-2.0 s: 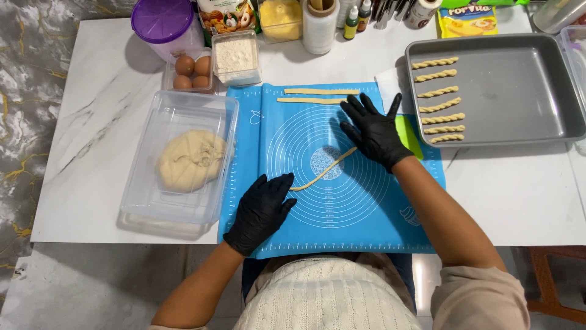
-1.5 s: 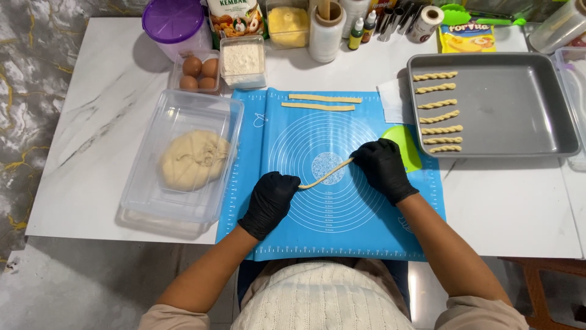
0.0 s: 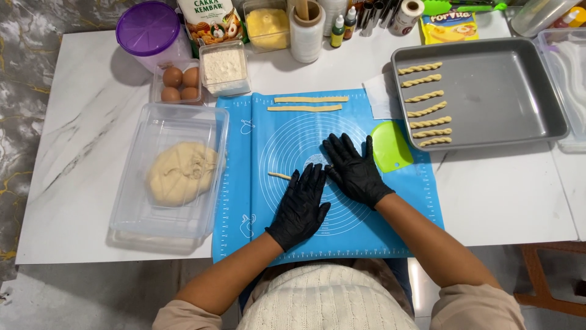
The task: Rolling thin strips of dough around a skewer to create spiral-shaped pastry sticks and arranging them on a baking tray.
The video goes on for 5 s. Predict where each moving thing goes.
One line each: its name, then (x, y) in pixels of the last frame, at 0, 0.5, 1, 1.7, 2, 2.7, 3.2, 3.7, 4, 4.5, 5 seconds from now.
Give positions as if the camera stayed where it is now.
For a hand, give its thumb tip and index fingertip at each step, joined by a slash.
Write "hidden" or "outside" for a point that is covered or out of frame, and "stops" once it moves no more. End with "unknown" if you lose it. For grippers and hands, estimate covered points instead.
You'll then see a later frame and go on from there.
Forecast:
thin dough strip: (286, 176) (283, 178) (312, 182) (301, 180) (303, 177) (317, 168) (321, 170) (325, 175) (326, 176) (327, 180) hidden
left hand: (329, 202)/(326, 172) (329, 207)/(326, 178) (300, 182)/(302, 174) (289, 179)/(294, 172) (292, 176)/(290, 176) (321, 162)/(316, 144) (323, 171)/(321, 159) (329, 178)/(330, 173) (327, 176)/(328, 167) (323, 241)/(327, 207) (316, 240)/(331, 221)
right hand: (326, 168)/(322, 143) (315, 143)/(309, 119) (332, 159)/(329, 148) (305, 186)/(299, 168) (316, 185)/(313, 174) (316, 174)/(319, 151) (324, 175)/(326, 167) (339, 180)/(333, 170) (334, 177)/(330, 167) (340, 175)/(331, 165) (292, 160)/(289, 129)

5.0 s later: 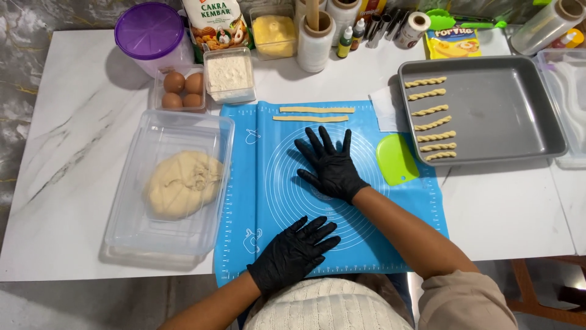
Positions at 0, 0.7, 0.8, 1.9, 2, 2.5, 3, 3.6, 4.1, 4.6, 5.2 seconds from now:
thin dough strip: hidden hidden hidden (317, 188) (329, 189) (332, 184) (346, 164) (238, 186) hidden hidden hidden
clear plastic box cover: (170, 181) (170, 181) (170, 181) (170, 181) (170, 181) (170, 181) (171, 188) (168, 181) (153, 176) (156, 176) (173, 176)
left hand: (324, 257)/(341, 238) (325, 258)/(341, 241) (324, 258)/(341, 241) (325, 261)/(341, 245) (324, 263)/(339, 244) (334, 195)/(333, 175) (250, 214)/(236, 195) (202, 227)/(195, 224) (181, 218)/(176, 215) (192, 216)/(189, 213) (216, 217)/(212, 216)
right hand: (299, 173)/(296, 141) (320, 213)/(317, 177) (323, 220)/(319, 184) (314, 194)/(309, 161) (338, 181)/(334, 150) (340, 186)/(336, 175) (350, 172)/(348, 162) (246, 184)/(236, 179) (202, 178)/(207, 176) (202, 206)/(206, 181) (337, 183)/(332, 157)

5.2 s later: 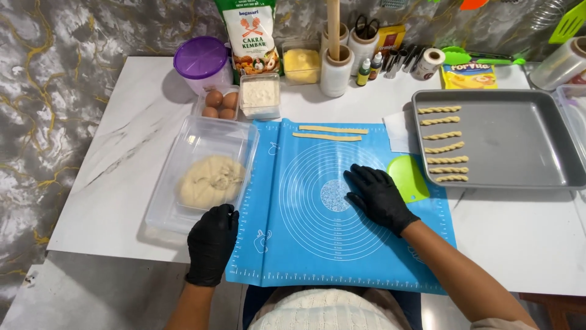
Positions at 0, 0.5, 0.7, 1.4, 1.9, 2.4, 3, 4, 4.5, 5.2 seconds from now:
thin dough strip: (327, 138) (327, 138) (327, 138) (327, 138) (332, 137) (330, 138) (325, 135) (342, 192) (337, 193) (344, 195)
left hand: (234, 213)/(231, 212) (292, 198)/(289, 187) (312, 167)/(312, 153) (300, 142)/(296, 124) (299, 139)/(299, 130) (300, 137)/(301, 134) (300, 136)/(302, 129) (307, 186)/(309, 183) (294, 192)/(295, 186) (308, 204)/(320, 186)
right hand: (348, 197)/(346, 172) (355, 192)/(350, 173) (360, 175)/(359, 153) (363, 178)/(373, 150) (367, 144)/(368, 138) (359, 140)/(363, 136) (332, 118)/(337, 104) (374, 192)/(377, 175) (378, 198)/(374, 190) (376, 205)/(371, 195)

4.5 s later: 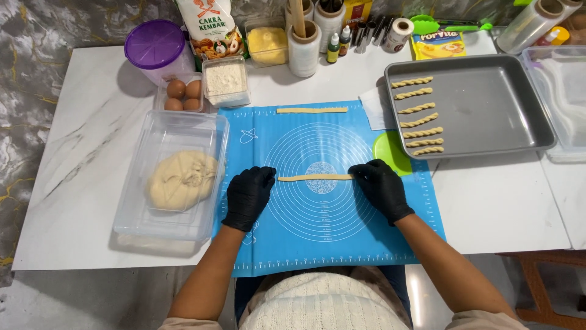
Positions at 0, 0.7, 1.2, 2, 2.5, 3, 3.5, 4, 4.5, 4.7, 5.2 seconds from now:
thin dough strip: (315, 177) (323, 177) (314, 177) (315, 168) (324, 168) (322, 166) (322, 165) (322, 166) (322, 165) (321, 164) (314, 166)
left hand: (271, 180)/(272, 174) (288, 190)/(298, 171) (291, 183)/(295, 177) (276, 169)/(279, 162) (326, 189)/(323, 159) (329, 192)/(313, 155) (327, 192)/(314, 157) (325, 191)/(314, 157) (324, 195)/(312, 161) (323, 199)/(314, 166) (319, 210)/(314, 177)
right hand: (357, 177)/(352, 169) (356, 184)/(350, 174) (341, 169)/(336, 161) (351, 166)/(347, 160) (336, 191)/(335, 167) (333, 190)/(333, 165) (331, 190)/(333, 165) (330, 188)/(333, 163) (328, 180)/(331, 155) (328, 175)/(329, 150) (321, 157)/(318, 134)

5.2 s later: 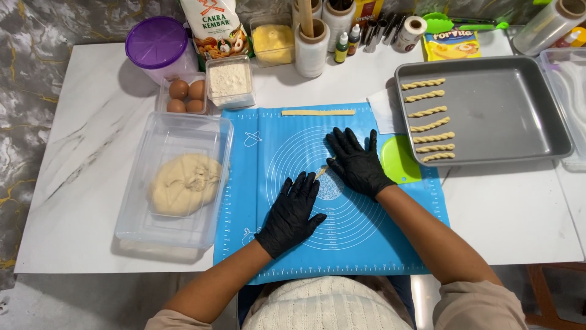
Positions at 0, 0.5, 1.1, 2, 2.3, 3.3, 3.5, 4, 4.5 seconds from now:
thin dough strip: (321, 171) (310, 164) (305, 161) (323, 145) (325, 147) (326, 151) (327, 151) (321, 159) (317, 165)
left hand: (325, 215)/(320, 182) (314, 212)/(303, 177) (308, 222)/(298, 187) (330, 173)/(309, 143) (335, 187)/(318, 153) (329, 185)/(318, 153) (338, 200)/(327, 164) (326, 226)/(314, 188) (294, 192)/(300, 181)
right hand: (327, 160)/(325, 137) (315, 143)/(309, 122) (305, 132)/(303, 104) (337, 151)/(332, 126) (335, 152)/(329, 128) (337, 152)/(330, 130) (337, 153)/(330, 130) (337, 153)/(330, 133) (344, 144)/(336, 138)

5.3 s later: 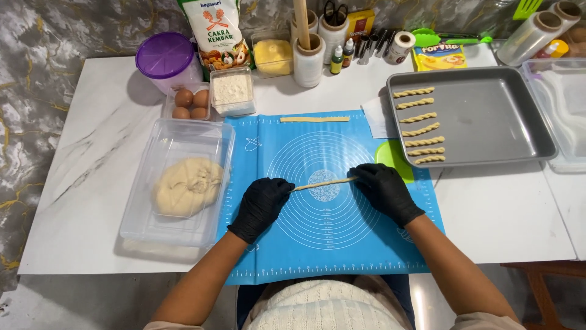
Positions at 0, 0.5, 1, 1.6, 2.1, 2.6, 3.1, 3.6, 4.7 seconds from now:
thin dough strip: (323, 183) (331, 182) (332, 182) (313, 182) (308, 179) (302, 175) (295, 171) (307, 168) (323, 184)
left hand: (287, 193)/(294, 182) (331, 192)/(327, 163) (338, 219)/(332, 187) (317, 224)/(303, 191) (313, 232)/(299, 200) (307, 230)/(291, 198) (302, 228)/(286, 196) (285, 205)/(279, 200) (286, 185)/(294, 180)
right hand: (357, 184)/(350, 173) (345, 199)/(341, 175) (339, 189)/(333, 167) (327, 169)/(318, 147) (312, 156)/(305, 132) (297, 144)/(291, 118) (278, 132)/(273, 105) (309, 123)/(302, 109) (361, 188)/(357, 183)

